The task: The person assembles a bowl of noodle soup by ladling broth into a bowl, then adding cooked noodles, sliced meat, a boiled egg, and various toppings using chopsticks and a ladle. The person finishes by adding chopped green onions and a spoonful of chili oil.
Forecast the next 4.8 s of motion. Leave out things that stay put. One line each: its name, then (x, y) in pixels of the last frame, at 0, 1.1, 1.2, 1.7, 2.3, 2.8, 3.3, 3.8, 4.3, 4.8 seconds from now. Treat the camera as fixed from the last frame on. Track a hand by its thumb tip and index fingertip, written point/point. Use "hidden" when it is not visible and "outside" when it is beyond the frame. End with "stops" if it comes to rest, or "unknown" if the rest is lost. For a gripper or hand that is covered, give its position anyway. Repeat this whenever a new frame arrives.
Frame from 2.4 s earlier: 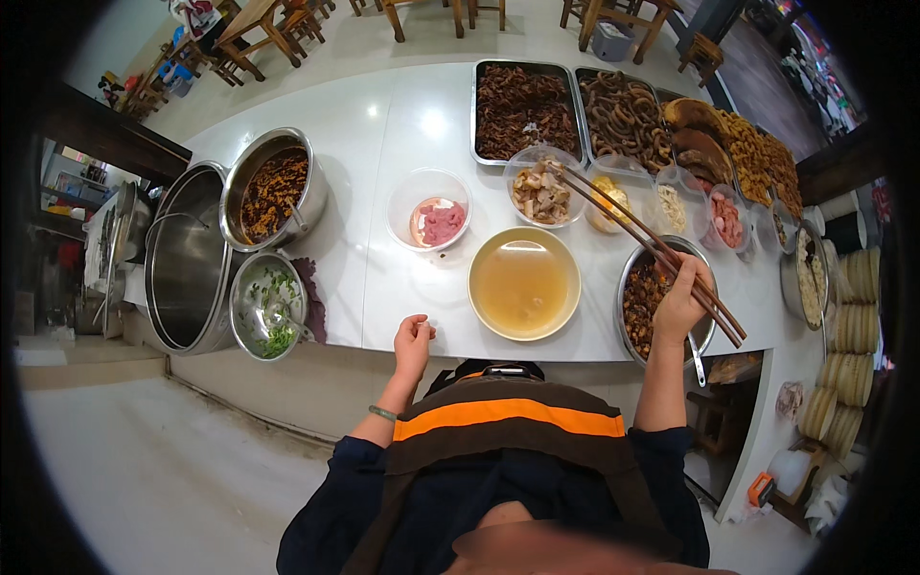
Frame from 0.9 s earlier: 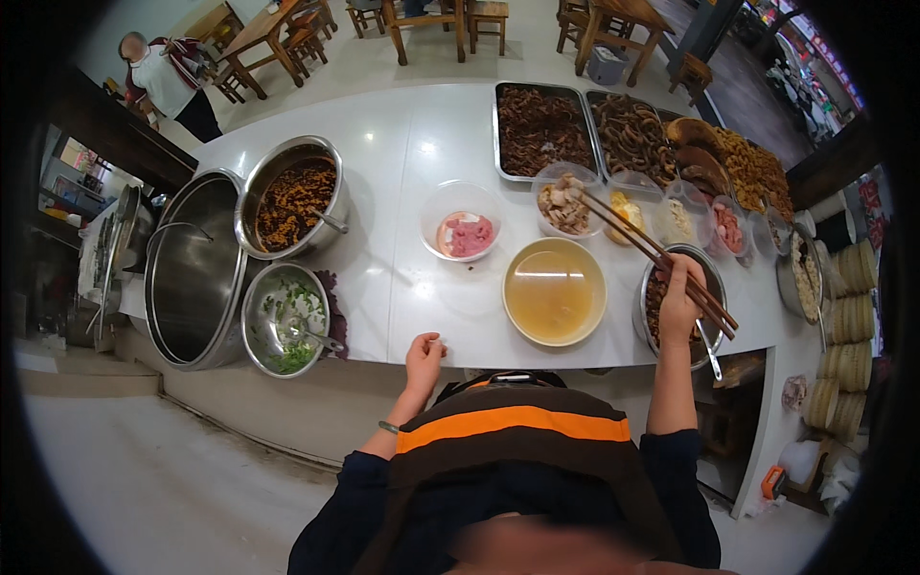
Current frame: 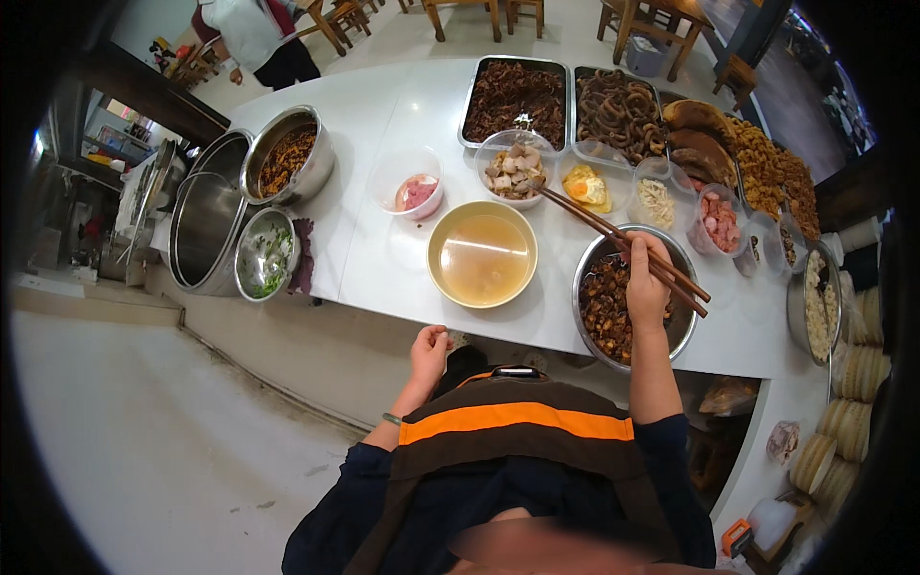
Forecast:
long brown wooden chopsticks: (627, 246) (612, 269) (611, 269) (656, 268) (668, 251) (658, 251) (636, 267) (640, 261) (651, 275) (571, 306)
fried egg: (582, 185) (582, 185) (582, 185) (582, 185) (582, 185) (582, 185) (582, 185) (585, 184) (584, 182) (490, 235)
left hand: (444, 332)/(444, 328) (414, 323)/(419, 326) (414, 322)/(418, 324) (417, 322)/(420, 322) (422, 324)/(424, 323) (430, 329)/(432, 328) (444, 310)/(443, 299) (415, 308)/(420, 310) (418, 301)/(424, 303) (409, 294)/(416, 298)
right hand: (639, 240)/(631, 234) (623, 270)/(617, 266) (623, 270)/(618, 263) (675, 277)/(666, 268) (682, 243)/(678, 236) (663, 247)/(664, 243) (639, 278)/(644, 270) (640, 264)/(644, 261) (659, 281)/(661, 277) (585, 323)/(587, 316)

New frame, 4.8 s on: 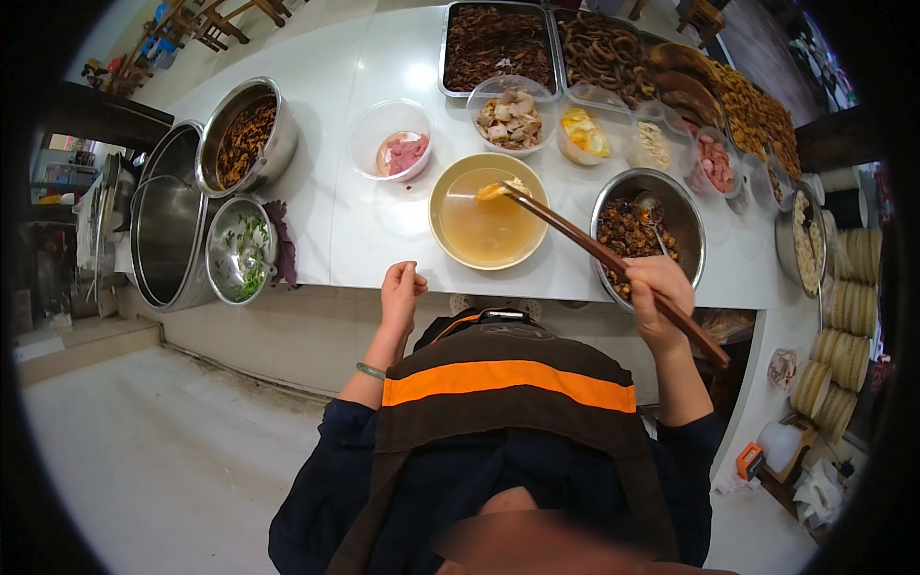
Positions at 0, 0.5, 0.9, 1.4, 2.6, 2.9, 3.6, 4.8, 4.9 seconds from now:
long brown wooden chopsticks: (615, 264) (622, 292) (620, 308) (737, 329) (745, 366) (748, 360) (792, 274) (637, 269) (637, 273)
fried egg: (496, 190) (474, 230) stops
clear plastic tub of chopped brown meat: (776, 184) (776, 184) (776, 184) (776, 184) (763, 177) (775, 172) (745, 147) (461, 177) (458, 178)
left hand: (410, 264)/(417, 266) (385, 255)/(390, 252) (363, 191)/(372, 186) (571, 134)/(571, 130) (751, 158)/(738, 148) (763, 143)/(759, 142) (703, 83)/(691, 76) (411, 159)/(398, 171) (409, 160)/(397, 174)
right hand: (632, 281)/(632, 274) (636, 303)/(633, 296) (649, 313)/(641, 310) (781, 359)/(773, 354) (764, 406)/(761, 401) (768, 402)/(765, 396) (829, 347)/(828, 332) (683, 282)/(666, 278) (679, 287)/(663, 282)

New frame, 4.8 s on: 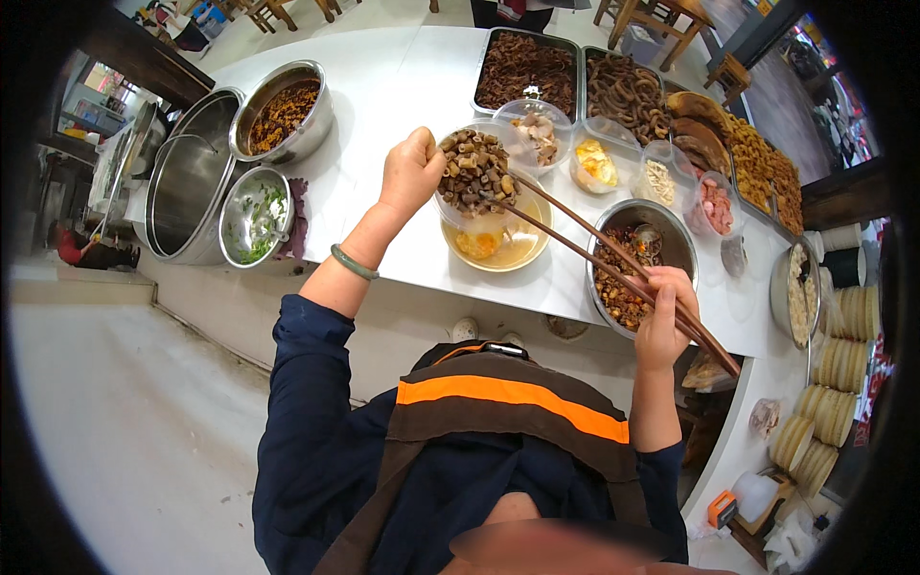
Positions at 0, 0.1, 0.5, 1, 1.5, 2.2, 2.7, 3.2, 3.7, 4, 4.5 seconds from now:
long brown wooden chopsticks: (628, 270) (628, 273) (625, 278) (616, 292) (658, 289) (664, 289) (647, 278) (625, 285) (691, 340) (761, 419) (749, 464)
clear plastic tub of chopped brown meat: (479, 172) (476, 174) (468, 174) (459, 168) (437, 159) (421, 192) (422, 184) (379, 134) (487, 109) (671, 196) (727, 314)
left hand: (436, 152)/(424, 159) (435, 153)/(422, 163) (425, 155)/(413, 165) (414, 156)/(405, 165) (388, 158)/(375, 167) (371, 199)/(359, 210) (372, 187)/(361, 200) (341, 142)/(330, 145) (443, 104)/(429, 103) (627, 161)/(620, 156) (716, 300)/(710, 292)
right hand: (670, 285)/(654, 281) (666, 289)/(652, 284) (649, 287)/(640, 286) (643, 304)/(636, 299) (708, 322)/(697, 312) (713, 321)/(701, 310) (723, 316)/(707, 300) (694, 358)/(678, 337) (725, 437)/(722, 412) (747, 497)/(755, 472) (739, 512)/(745, 497)

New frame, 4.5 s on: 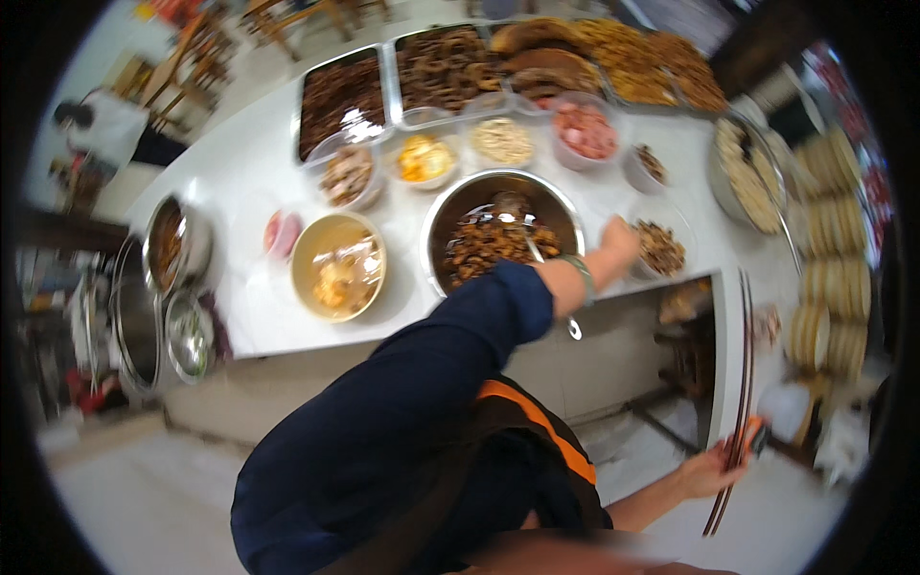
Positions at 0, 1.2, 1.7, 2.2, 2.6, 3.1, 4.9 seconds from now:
long brown wooden chopsticks: (742, 410) (457, 284) (262, 322) (223, 339) (209, 369) (254, 366) (380, 311)
steel bowl of chopped green onions: (188, 336) (188, 336) (188, 336) (192, 340) (177, 359) (183, 342) (218, 255)
small perforated steel ladle: (199, 350) (199, 350) (199, 350) (202, 350) (168, 368) (180, 337) (276, 292)
left hand: (634, 234)/(624, 227) (336, 282)/(351, 283) (213, 388)/(223, 390) (195, 366)/(197, 369) (194, 390)/(195, 401) (186, 365)/(186, 377) (204, 288)/(204, 306)
right hand: (743, 469)/(746, 450) (573, 402)/(529, 374) (249, 279)/(258, 295) (221, 350)/(234, 348) (213, 373)/(201, 365) (260, 358)/(222, 342) (363, 307)/(329, 289)

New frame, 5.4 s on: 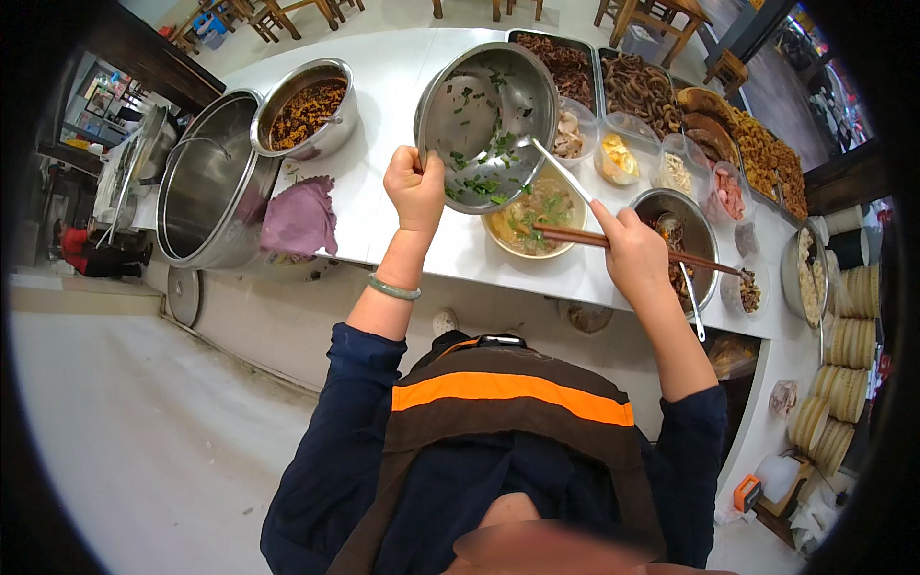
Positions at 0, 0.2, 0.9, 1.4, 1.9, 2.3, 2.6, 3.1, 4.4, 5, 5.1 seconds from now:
long brown wooden chopsticks: (640, 249) (634, 238) (619, 257) (652, 272) (684, 237) (578, 231) (581, 295) (613, 349) (572, 238) (521, 223) (509, 212)
yellow soup bowl: (533, 213) (533, 213) (533, 213) (533, 213) (533, 213) (533, 213) (533, 213) (535, 210) (401, 216) (377, 171) (377, 166)
steel bowl of chopped green onions: (486, 128) (490, 128) (496, 126) (464, 125) (320, 226) (287, 215) stops
small perforated steel ladle: (565, 175) (560, 170) (546, 201) (613, 215) (620, 186) (521, 172) (560, 203) (611, 261) (529, 168) (471, 166) (458, 163)
left hand: (433, 152)/(423, 171) (434, 153)/(424, 172) (443, 151)/(432, 170) (411, 157)/(402, 175) (302, 275)/(297, 274) (291, 261)/(293, 261) (352, 272)/(360, 273) (509, 221)/(505, 227) (374, 242)/(377, 238) (358, 200)/(366, 205) (356, 193)/(369, 201)
right hand: (617, 234)/(597, 207) (611, 224)/(592, 198) (600, 247)/(578, 223) (651, 273)/(641, 242) (663, 235)/(652, 210) (558, 217)/(555, 201) (578, 256)/(584, 241) (616, 315)/(621, 301) (563, 215)/(557, 203) (504, 206)/(498, 193) (492, 201)/(484, 187)

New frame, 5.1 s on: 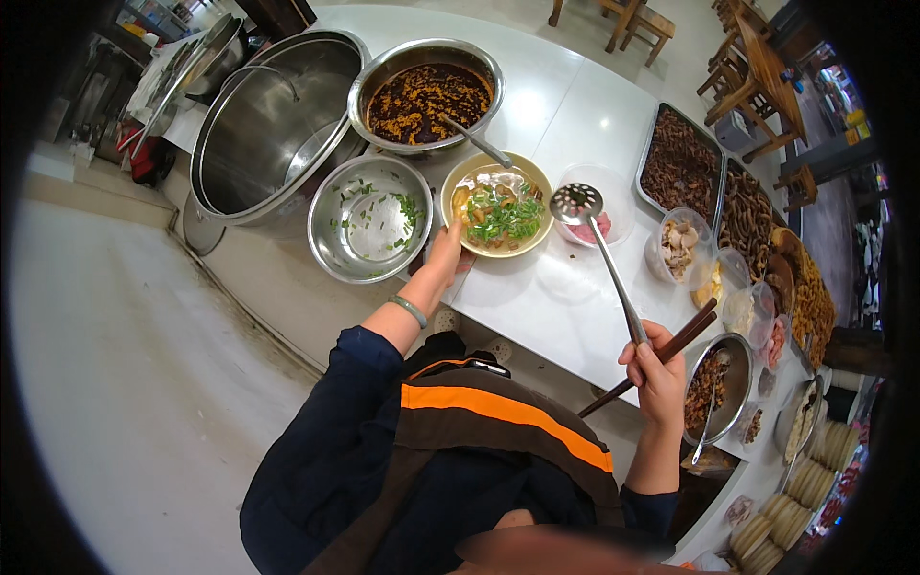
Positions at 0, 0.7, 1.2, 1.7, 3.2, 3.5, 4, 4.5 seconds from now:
long brown wooden chopsticks: (651, 364) (507, 300) (259, 255) (296, 275) (283, 273) (293, 270) (311, 260) (316, 250)
small perforated steel ladle: (612, 273) (280, 248) (240, 240) (238, 248) (250, 263) (257, 254) (270, 239) (283, 227)
long steel chili oil ladle: (476, 141) (476, 141) (476, 141) (459, 129) (467, 88) (476, 106) (527, 149) (560, 243)
left hand: (458, 221)/(464, 229) (283, 237)/(309, 262) (253, 238)/(269, 237) (257, 243)/(268, 241) (265, 256)/(276, 255) (272, 249)/(284, 248) (288, 237)/(300, 238) (302, 225)/(315, 229)
right hand: (642, 347)/(635, 322) (476, 292)/(453, 285) (275, 303)/(267, 285) (497, 150)/(502, 146) (562, 104)/(557, 91) (573, 134)/(570, 119) (646, 247)/(645, 214) (636, 349)/(638, 323)

